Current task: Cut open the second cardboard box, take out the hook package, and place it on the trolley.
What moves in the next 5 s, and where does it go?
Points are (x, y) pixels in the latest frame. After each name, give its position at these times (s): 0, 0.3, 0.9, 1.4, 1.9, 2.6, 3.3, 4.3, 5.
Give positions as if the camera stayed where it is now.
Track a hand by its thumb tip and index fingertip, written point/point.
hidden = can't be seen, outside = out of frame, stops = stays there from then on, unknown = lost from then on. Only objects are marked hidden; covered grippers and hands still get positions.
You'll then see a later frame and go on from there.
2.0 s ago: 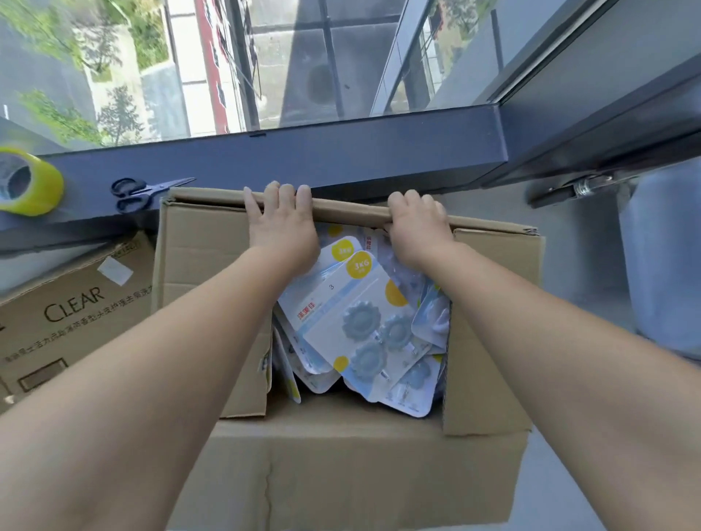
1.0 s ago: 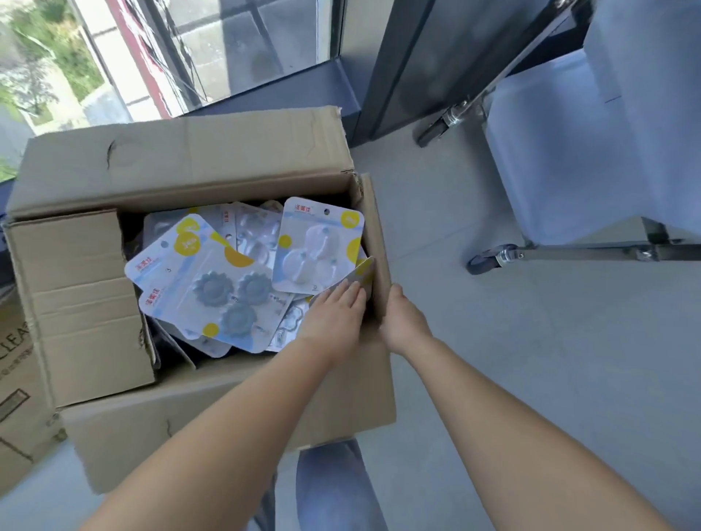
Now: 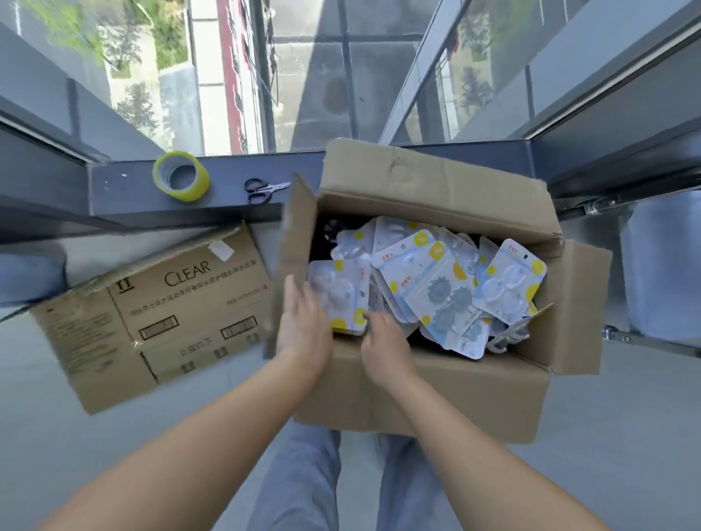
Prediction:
brown cardboard box: (433, 296) (410, 287) stops
stack of white hook packages: (509, 281) (509, 281) (509, 281) (509, 281) (509, 281) (475, 280) (443, 297) (522, 351) (571, 396)
left hand: (325, 326)/(315, 289) (314, 306)/(278, 277) (328, 329)/(320, 286) (431, 317)/(425, 316) (504, 341)/(487, 315) (506, 295)/(498, 289) (452, 297)/(450, 292) (515, 317)/(522, 331) (561, 388)/(571, 374)
right hand: (371, 331)/(362, 311) (317, 353)/(320, 331) (420, 344)/(418, 338) (499, 329)/(493, 322) (515, 331)/(512, 331) (524, 304)/(519, 295) (503, 301)/(497, 306) (553, 302)/(575, 319) (617, 365)/(611, 354)

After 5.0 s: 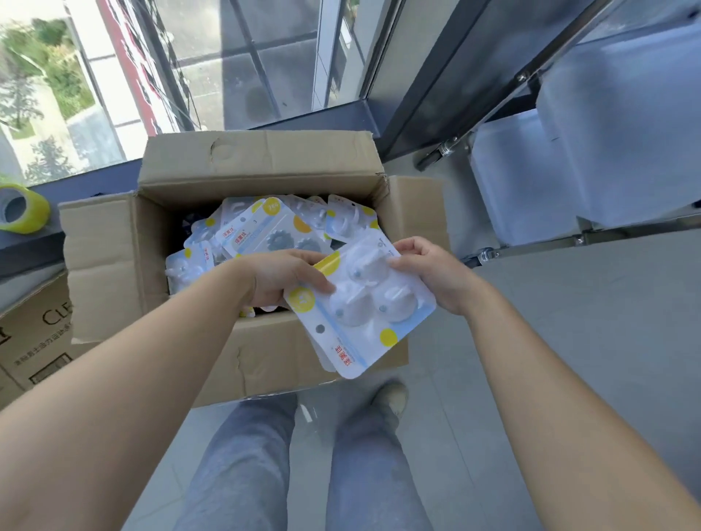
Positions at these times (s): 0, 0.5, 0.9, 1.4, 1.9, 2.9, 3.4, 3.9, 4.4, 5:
stack of white hook packages: (361, 301) (513, 305) (558, 247) (555, 158) (588, 108) (586, 98) (585, 94) stops
left hand: (335, 295)/(349, 281) (560, 282)/(527, 279) (607, 238)/(538, 225) (553, 159)/(554, 151) (591, 96)/(570, 99) (568, 97)/(560, 89) (578, 94)/(563, 83) (572, 123)/(559, 123) (456, 253)/(437, 250) (322, 279)/(318, 279)
right hand: (384, 263)/(387, 256) (573, 324)/(541, 310) (612, 265)/(591, 252) (582, 177)/(582, 170) (603, 128)/(607, 125) (598, 117)/(601, 115) (599, 117)/(597, 117) (600, 126)/(621, 106) (511, 239)/(498, 218) (366, 249)/(365, 259)

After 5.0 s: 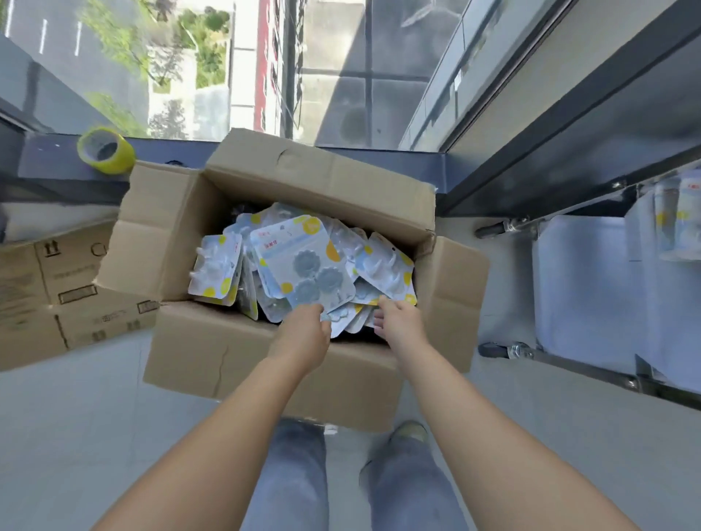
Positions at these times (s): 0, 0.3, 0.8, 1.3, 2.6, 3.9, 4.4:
stack of white hook packages: (383, 265) (383, 265) (383, 265) (363, 257) (362, 263) (529, 335) (650, 340)
left hand: (323, 315)/(321, 312) (334, 272)/(334, 269) (333, 267)/(336, 265) (348, 256)/(334, 274) (309, 245)/(322, 243) (528, 344)/(514, 332) (652, 354)/(636, 340)
right hand: (378, 302)/(373, 312) (368, 281)/(360, 289) (369, 285)/(368, 283) (352, 282)/(351, 280) (410, 229)/(406, 233) (565, 402)/(543, 408) (667, 383)/(645, 365)

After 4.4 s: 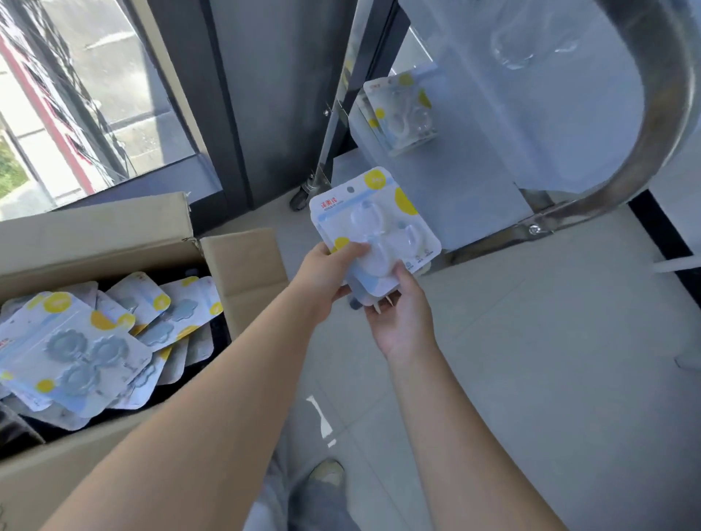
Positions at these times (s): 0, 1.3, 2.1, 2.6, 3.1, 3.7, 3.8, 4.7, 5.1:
stack of white hook packages: (375, 232) (430, 180) (439, 175) stops
left hand: (365, 246)/(359, 239) (421, 194)/(406, 199) (416, 181)/(413, 190) (321, 254)/(317, 254) (104, 403)/(104, 402) outside outside outside outside

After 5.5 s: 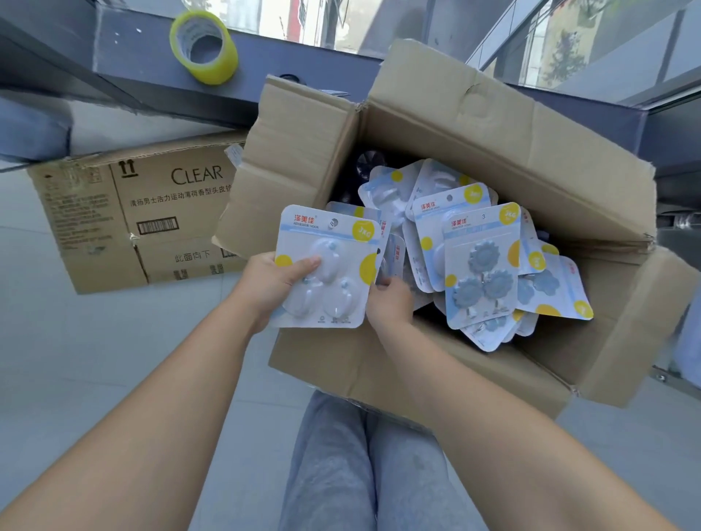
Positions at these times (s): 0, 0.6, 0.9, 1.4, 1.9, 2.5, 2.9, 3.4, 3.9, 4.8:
stack of white hook packages: (325, 267) (318, 256) (423, 216) (475, 265) (617, 352) outside outside outside outside outside
left hand: (318, 258)/(317, 257) (304, 240)/(307, 248) (330, 211)/(336, 227) (419, 145)/(493, 225) outside/(646, 374) outside outside outside outside outside
right hand: (368, 280)/(371, 286) (477, 200)/(465, 203) (668, 89)/(647, 91) (644, 169)/(629, 178) outside outside outside outside outside outside

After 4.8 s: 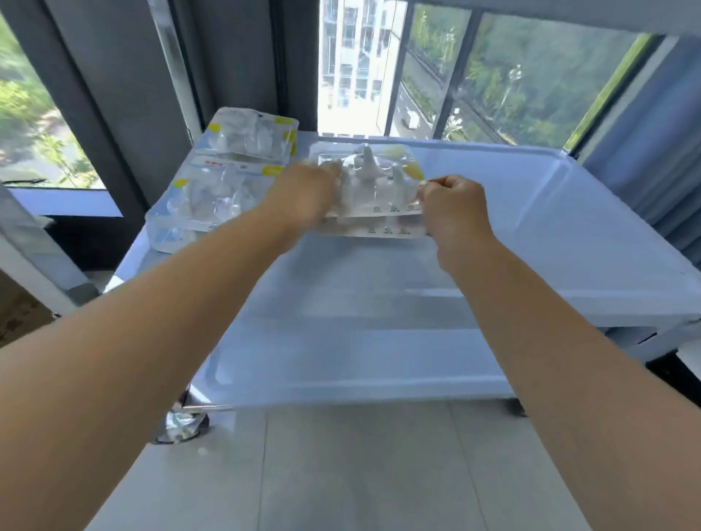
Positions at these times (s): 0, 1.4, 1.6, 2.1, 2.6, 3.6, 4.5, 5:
stack of white hook packages: (370, 186) (356, 153) (349, 146) (346, 145) (342, 145) (329, 161) hidden hidden
left hand: (336, 165)/(335, 184) (358, 179)/(330, 171) (353, 171)/(324, 154) (338, 168)/(320, 148) (351, 168)/(314, 121) (319, 203)/(302, 163) unknown
right hand: (426, 189)/(417, 192) (365, 179)/(382, 171) (358, 177)/(375, 164) (354, 177)/(376, 163) (351, 176)/(374, 157) (347, 257)/(350, 226) unknown

